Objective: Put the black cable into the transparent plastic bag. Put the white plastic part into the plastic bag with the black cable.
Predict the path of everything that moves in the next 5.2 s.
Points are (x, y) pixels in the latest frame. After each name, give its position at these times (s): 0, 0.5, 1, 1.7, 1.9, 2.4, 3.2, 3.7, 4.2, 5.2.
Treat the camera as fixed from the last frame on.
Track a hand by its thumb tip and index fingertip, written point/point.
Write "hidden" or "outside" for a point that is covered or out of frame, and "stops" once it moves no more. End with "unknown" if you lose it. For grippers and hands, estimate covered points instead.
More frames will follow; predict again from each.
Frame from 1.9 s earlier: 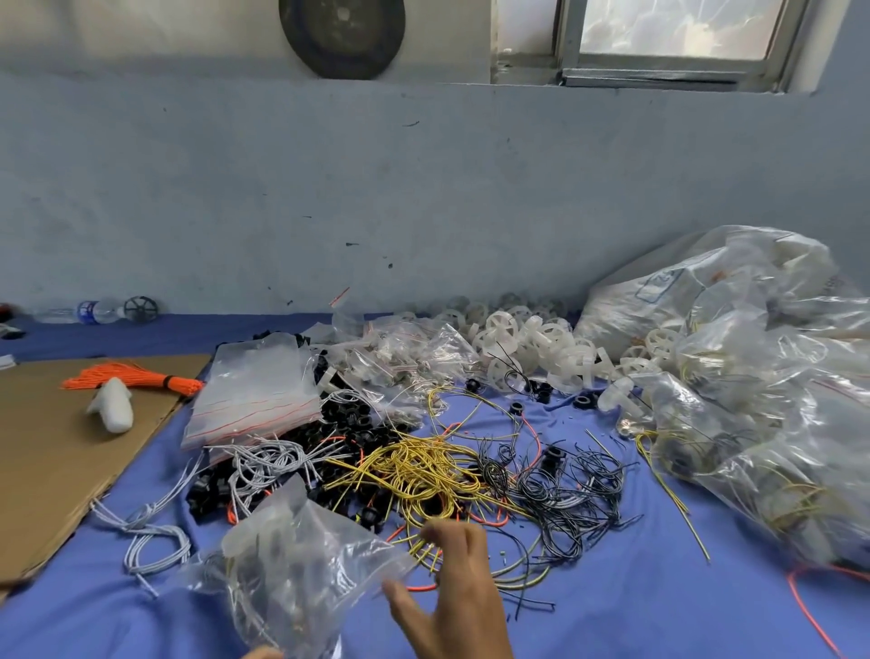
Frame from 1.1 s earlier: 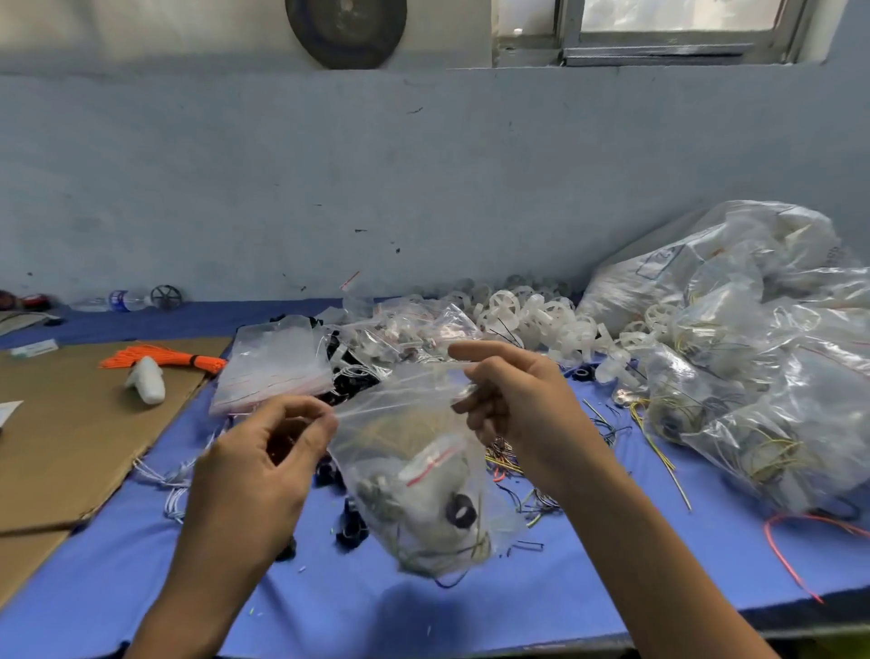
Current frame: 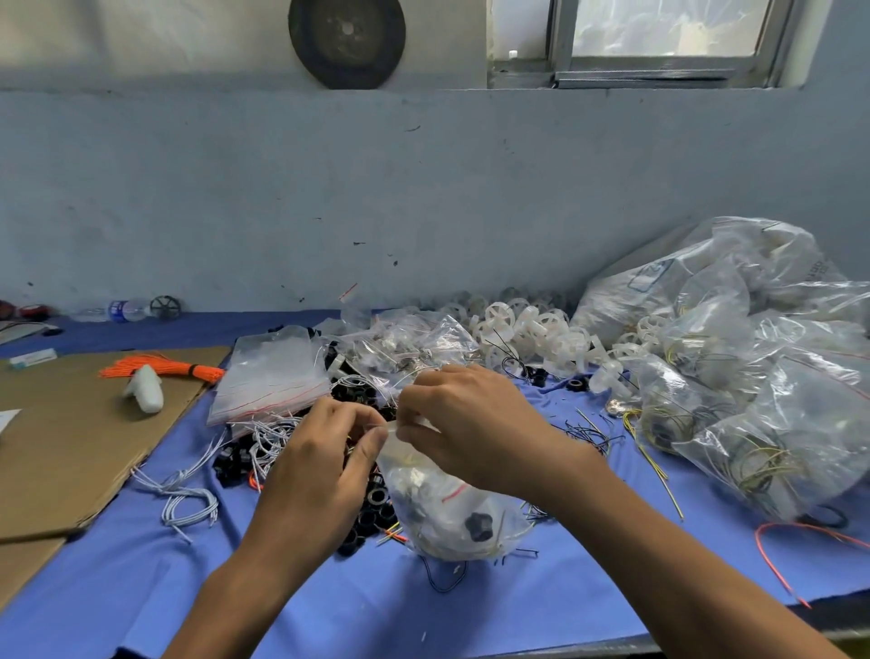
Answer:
filled clear zip bag of parts: (449, 500) (452, 501) (451, 502) (450, 493) (462, 516) (445, 544) (427, 521) (469, 514) (575, 440) hidden
left hand: (382, 428)/(382, 431) (400, 435)/(400, 434) (412, 436)/(410, 430) (421, 438)/(413, 426) (482, 447)/(475, 439) (456, 471)/(456, 469) (359, 487)/(357, 484) (356, 466)/(358, 458) (398, 411)/(392, 404) unknown
right hand: (393, 420)/(400, 420) (411, 417)/(412, 414) (421, 427)/(426, 421) (491, 427)/(496, 430) (486, 447)/(483, 447) (488, 475)/(480, 475) (498, 476)/(492, 477) (570, 455)/(565, 456) (679, 313)/(680, 323) unknown

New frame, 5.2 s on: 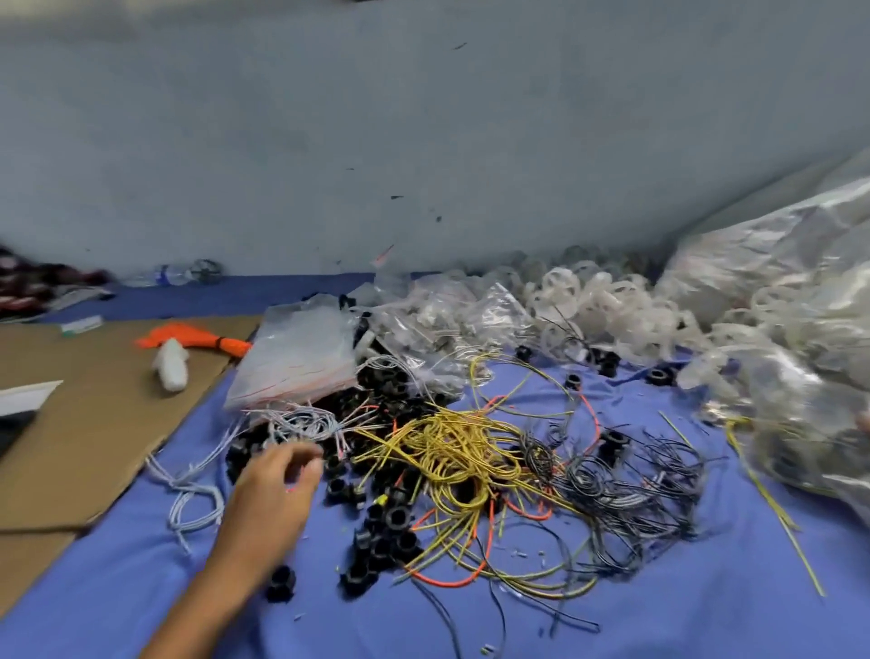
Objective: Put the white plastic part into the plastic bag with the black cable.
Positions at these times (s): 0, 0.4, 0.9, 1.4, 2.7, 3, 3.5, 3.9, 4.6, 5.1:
transparent bag with red zip: hidden (304, 344) hidden hidden (477, 464) (466, 472) (451, 474) (436, 482) (413, 465) (426, 436)
empty transparent zip bag: hidden hidden hidden hidden (309, 387) (298, 339) (305, 355) stops
coiled white cable: (190, 499) (190, 499) (190, 499) (190, 499) (190, 499) (190, 499) (208, 506) (241, 491) (407, 502) (405, 487)

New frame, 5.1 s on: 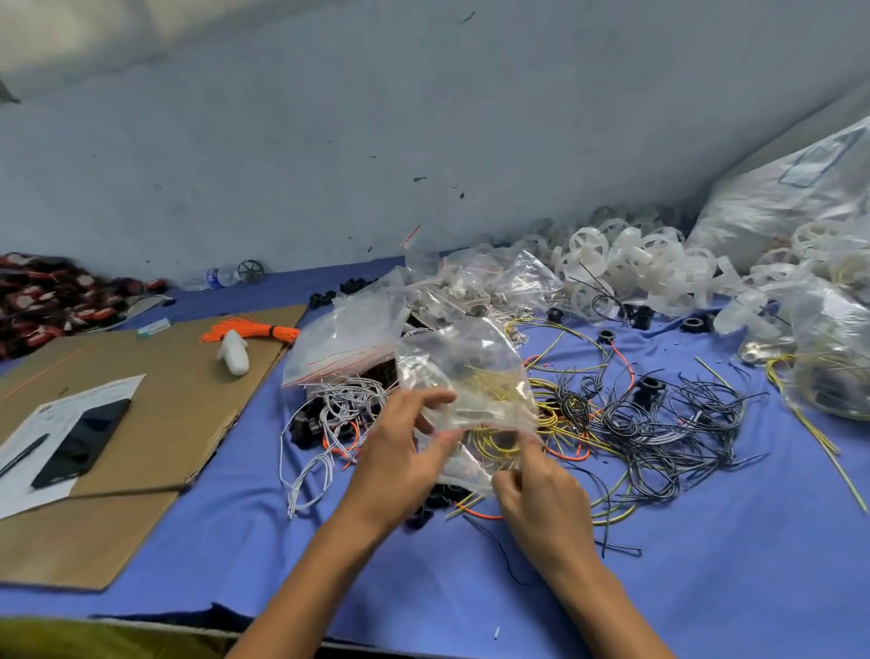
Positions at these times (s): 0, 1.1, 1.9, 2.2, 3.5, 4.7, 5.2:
transparent bag with red zip: (465, 387) (520, 388) (574, 384) (574, 386) (561, 390) (572, 376) (574, 391)
coiled white cable: (449, 419) (499, 420) (584, 402) (585, 401) (571, 396) hidden hidden
coiled yellow cable: hidden hidden hidden (476, 415) (432, 437) hidden hidden
left hand: (451, 428)/(453, 400) (506, 441)/(510, 425) (399, 386)/(414, 377) (482, 438)/(482, 419) (460, 406)/(467, 420) (605, 395)/(601, 400) (594, 437)/(616, 431)
right hand: (505, 472)/(510, 445) (499, 471)/(529, 404) (538, 445)/(619, 393) (536, 446)/(613, 392) (534, 449)/(592, 392) (519, 479)/(521, 460) unknown

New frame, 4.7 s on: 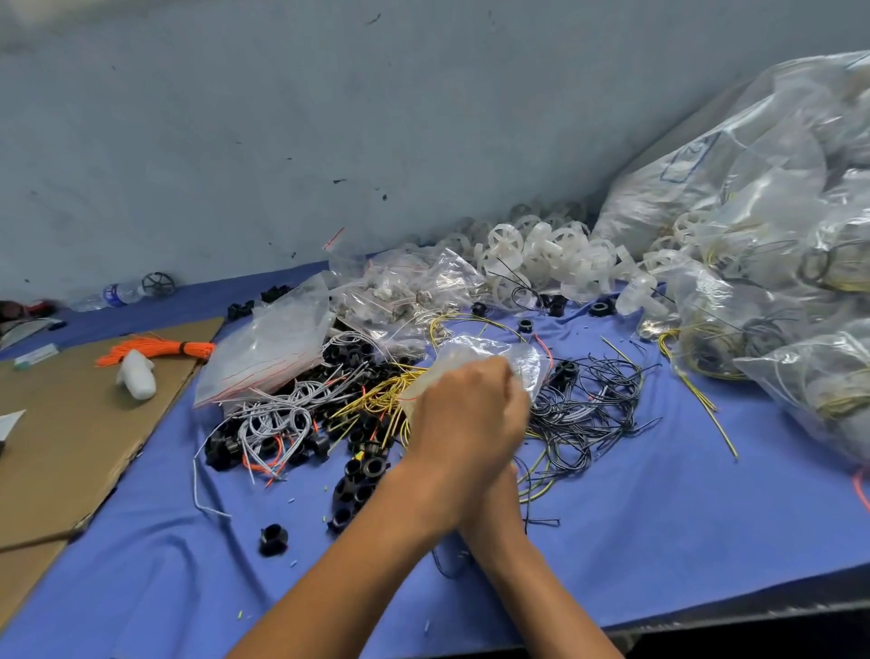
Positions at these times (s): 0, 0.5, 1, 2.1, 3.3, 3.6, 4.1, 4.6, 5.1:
transparent bag with red zip: (489, 364) (492, 378) (494, 392) (484, 379) (485, 382) (483, 375) (468, 387) hidden hidden
coiled yellow cable: hidden hidden (445, 438) hidden hidden hidden (436, 413) hidden hidden
coiled black cable: hidden (556, 411) (510, 300) (464, 406) hidden hidden hidden hidden hidden
left hand: (512, 377)/(510, 383) (514, 420)/(533, 412) (485, 287)/(499, 297) (478, 392)/(494, 382) (447, 404)/(446, 414) (469, 397)/(480, 394) (417, 314)/(425, 316) unknown

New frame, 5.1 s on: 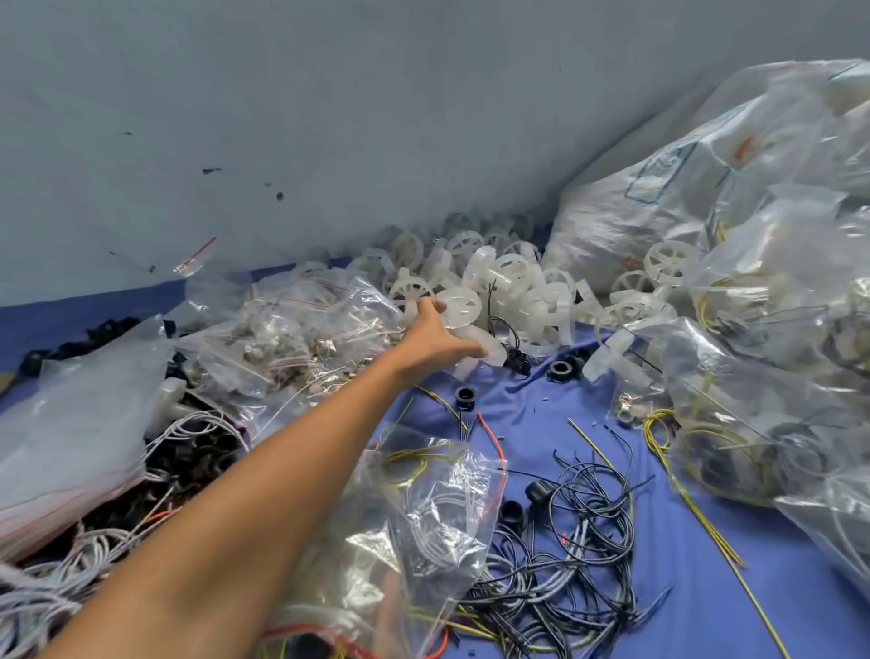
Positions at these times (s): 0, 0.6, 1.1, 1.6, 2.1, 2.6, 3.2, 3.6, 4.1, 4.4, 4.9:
transparent bag with red zip: hidden hidden (378, 612) (416, 603) (409, 605) (402, 608) (389, 577) (354, 568) (345, 595) (355, 571) (340, 597)
coiled yellow cable: hidden hidden hidden hidden hidden hidden hidden hidden outside (312, 650) outside
white plastic wheel part: hidden hidden outside (327, 658) (347, 634) (354, 612) (388, 542) (355, 534) (358, 550) (360, 526) (345, 561)
small clear packet of hardware: hidden hidden hidden hidden hidden hidden hidden hidden hidden (235, 357) (109, 445)

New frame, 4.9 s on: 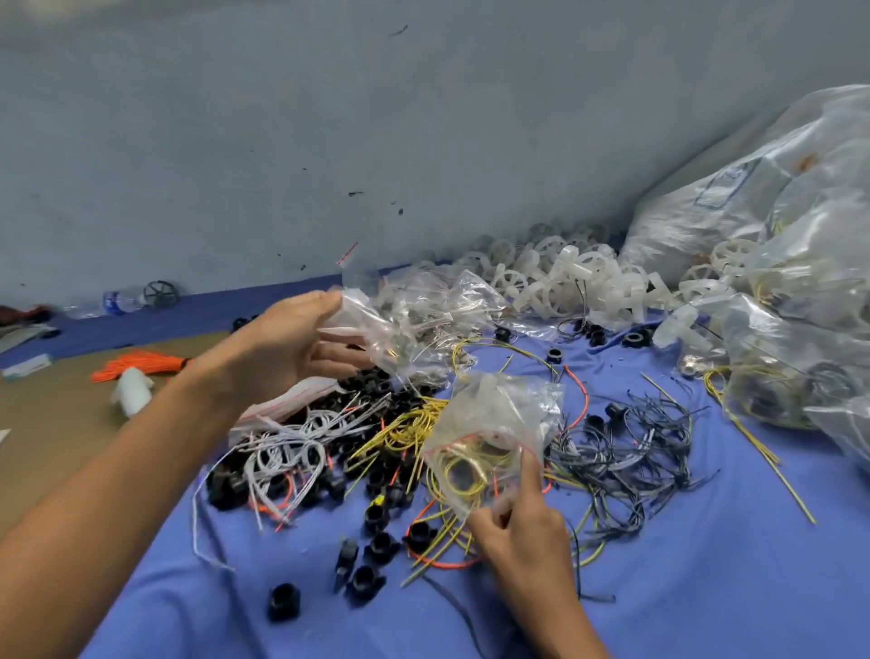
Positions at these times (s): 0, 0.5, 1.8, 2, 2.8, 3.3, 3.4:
transparent bag with red zip: (489, 435) (510, 426) (486, 428) (471, 405) (456, 520) (455, 548) (458, 550)
coiled yellow cable: (462, 473) hidden (469, 454) (462, 461) (422, 503) (469, 507) (472, 503)
coiled black cable: hidden hidden hidden hidden (451, 641) outside outside
white plastic wheel part: (492, 414) hidden (497, 408) (471, 405) (444, 567) (437, 604) (440, 603)
small clear packet of hardware: (374, 330) (475, 440) hidden hidden hidden hidden hidden
left hand: (344, 296)/(366, 314) (468, 426)/(494, 421) (395, 511)/(426, 458) (407, 406)/(414, 404) (349, 400)/(356, 385) (362, 405)/(339, 367) (368, 407)/(342, 368)
right hand: (473, 514)/(510, 433) (474, 501)/(504, 439) (487, 470)/(507, 431) (512, 401)/(525, 404) (550, 309)/(554, 369) (374, 419)/(397, 374) (350, 425)/(372, 391)

